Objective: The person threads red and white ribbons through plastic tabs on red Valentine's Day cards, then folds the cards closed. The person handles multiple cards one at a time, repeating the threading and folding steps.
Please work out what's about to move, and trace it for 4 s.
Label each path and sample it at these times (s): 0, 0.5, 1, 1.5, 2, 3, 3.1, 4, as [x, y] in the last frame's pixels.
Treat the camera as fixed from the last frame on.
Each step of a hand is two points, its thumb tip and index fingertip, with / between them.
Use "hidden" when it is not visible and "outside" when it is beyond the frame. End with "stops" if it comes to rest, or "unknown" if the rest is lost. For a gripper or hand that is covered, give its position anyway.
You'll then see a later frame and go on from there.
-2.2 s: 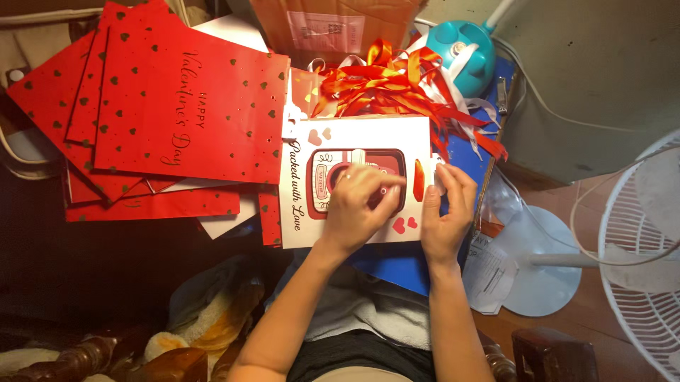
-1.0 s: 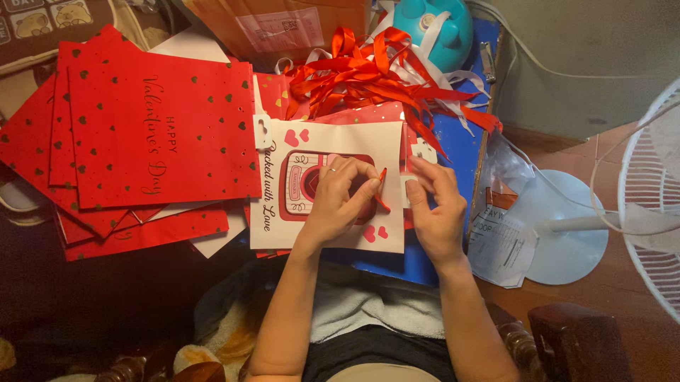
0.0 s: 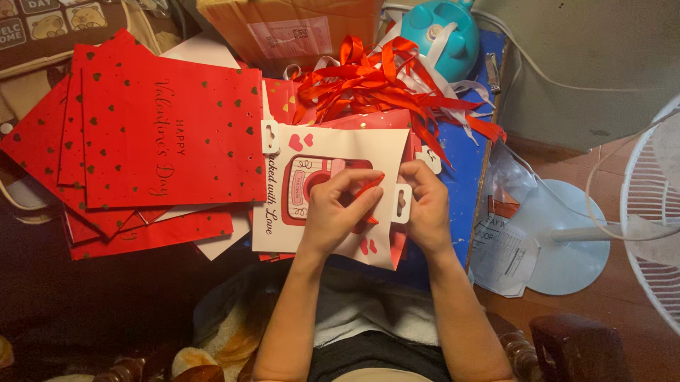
white and red "Packed with Love" gift bag: [329, 194] [297, 189] [257, 186] [195, 172] [175, 164] [193, 186] [195, 186] [199, 187]
red satin ribbon: [369, 196] [340, 197] [306, 192] [235, 164] [207, 160] [253, 162] [251, 162] [252, 171]
left hand: [377, 194]/[376, 178] [331, 176]/[331, 173] [309, 185]/[303, 160] [225, 153]/[220, 139] [201, 143]/[206, 144] [247, 180]/[231, 158] [248, 178]/[240, 168] [247, 180]/[243, 179]
right hand: [392, 181]/[392, 177] [370, 178]/[367, 173] [328, 178]/[327, 171] [269, 166]/[268, 161] [246, 162]/[245, 156] [266, 182]/[266, 177] [266, 182]/[267, 175] [268, 186]/[273, 180]

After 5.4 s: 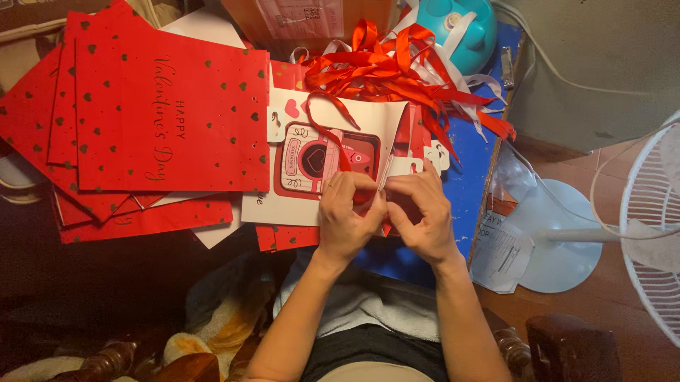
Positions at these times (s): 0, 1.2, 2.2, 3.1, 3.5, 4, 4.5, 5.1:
white and red "Packed with Love" gift bag: [324, 162] [295, 150] [267, 140] [254, 141] [247, 140] [258, 143] stops
red satin ribbon: [324, 127] [287, 135] [295, 134] [312, 178] [326, 194] [337, 198] stops
left hand: [382, 192]/[372, 188] [352, 187]/[341, 185] [326, 176]/[314, 175] [311, 177]/[300, 174] [306, 177]/[294, 174] [312, 177]/[307, 172] [305, 176]/[299, 170] [303, 183]/[302, 174]
right hand: [388, 204]/[389, 185] [365, 183]/[370, 180] [341, 174]/[346, 160] [320, 183]/[321, 173] [312, 180]/[318, 163] [327, 172]/[334, 162] [327, 174]/[334, 163] [327, 186]/[324, 164]

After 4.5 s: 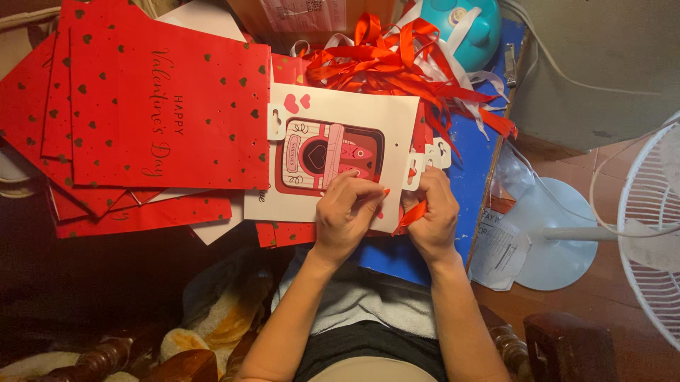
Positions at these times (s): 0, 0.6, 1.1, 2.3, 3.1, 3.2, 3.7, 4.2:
white and red "Packed with Love" gift bag: [330, 158] [331, 157] [329, 151] [321, 143] [281, 159] [275, 159] [373, 195] [250, 196]
red satin ribbon: [412, 213] [408, 216] [404, 210] [431, 184] hidden hidden hidden hidden
white satin ribbon: hidden hidden hidden hidden [340, 195] [335, 194] [321, 187] [304, 180]
left hand: [381, 193]/[377, 188] [376, 199]/[380, 192] [378, 193]/[382, 185] [376, 183]/[377, 161] [333, 198]/[331, 183] [326, 197]/[325, 180] [318, 332]/[309, 336] [322, 223]/[315, 214]
right hand: [398, 189]/[407, 179] [396, 202]/[397, 180] [391, 197]/[394, 175] [426, 160]/[426, 160] [388, 132]/[377, 103] [385, 162]/[368, 130] [428, 175]/[445, 158] [360, 190]/[363, 173]

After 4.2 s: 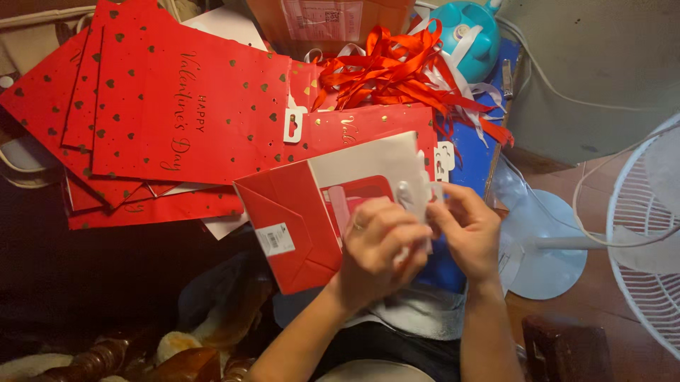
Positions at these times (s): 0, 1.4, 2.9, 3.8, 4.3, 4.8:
white and red "Packed with Love" gift bag: [335, 209] [339, 169] [309, 157] [294, 149] [288, 148] [285, 147]
white satin ribbon: [405, 196] [395, 160] [362, 160] [328, 145] [312, 144] [304, 145]
left hand: [420, 237]/[420, 229] [396, 161]/[388, 161] [359, 165]/[354, 164] [327, 129]/[328, 131] [325, 128]/[324, 127] [323, 124]/[319, 120]
right hand: [434, 206]/[437, 190] [408, 160]/[415, 122] [384, 164]/[386, 160] [364, 148]/[359, 139] [359, 148]/[355, 138] [355, 145]/[352, 135]

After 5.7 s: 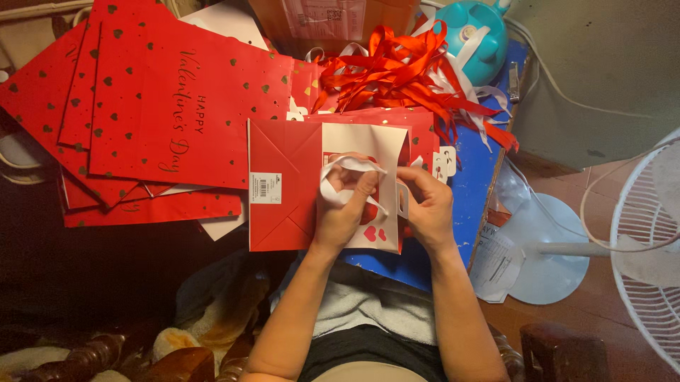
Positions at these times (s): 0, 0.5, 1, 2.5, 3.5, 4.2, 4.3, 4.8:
white and red "Packed with Love" gift bag: [326, 187] [319, 182] [313, 178] [302, 166] [302, 154] stops
white satin ribbon: [329, 189] [333, 193] [342, 204] [337, 181] [342, 155] [360, 184] [380, 173] [358, 188]
left hand: [373, 175]/[366, 162] [371, 166]/[368, 166] [368, 168]/[363, 165] [378, 206]/[357, 188] [368, 173]/[356, 178] stops
right hand: [393, 185]/[390, 174] [388, 175]/[384, 166] [383, 166]/[382, 162] [381, 156]/[377, 147] [373, 181]/[374, 167] [376, 179]/[378, 172] [387, 172]/[388, 167] [377, 178]/[378, 173]

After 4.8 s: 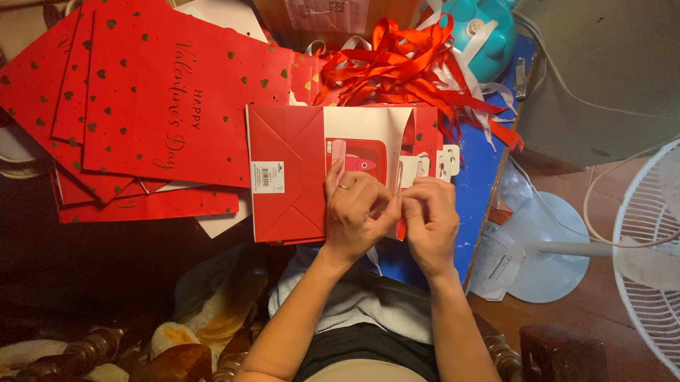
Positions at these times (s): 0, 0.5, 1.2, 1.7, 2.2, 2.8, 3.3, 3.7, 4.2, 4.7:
white and red "Packed with Love" gift bag: [328, 173] [327, 170] [323, 173] [321, 171] [320, 170] [319, 169] [315, 165] [314, 165] [307, 160] [307, 159]
white satin ribbon: [389, 209] [381, 213] [379, 238] [399, 226] [413, 208] [402, 246] [397, 248] [394, 259] [388, 258] [387, 261]
left hand: [397, 198]/[385, 202] [398, 195]/[386, 198] [394, 198]/[382, 203] [389, 196]/[378, 199] [392, 197]/[379, 197] [377, 199]/[378, 196] [374, 193]/[374, 191] [374, 193]/[374, 187] [376, 192]/[374, 181] [369, 190]/[364, 182]
right hand: [407, 199]/[409, 194] [401, 200]/[405, 191] [401, 202]/[403, 194] [394, 200]/[398, 188] [400, 199]/[410, 179] [404, 189]/[407, 186] [394, 198]/[398, 178] [403, 182]/[405, 180] [387, 187]/[390, 173] [386, 197]/[385, 174]

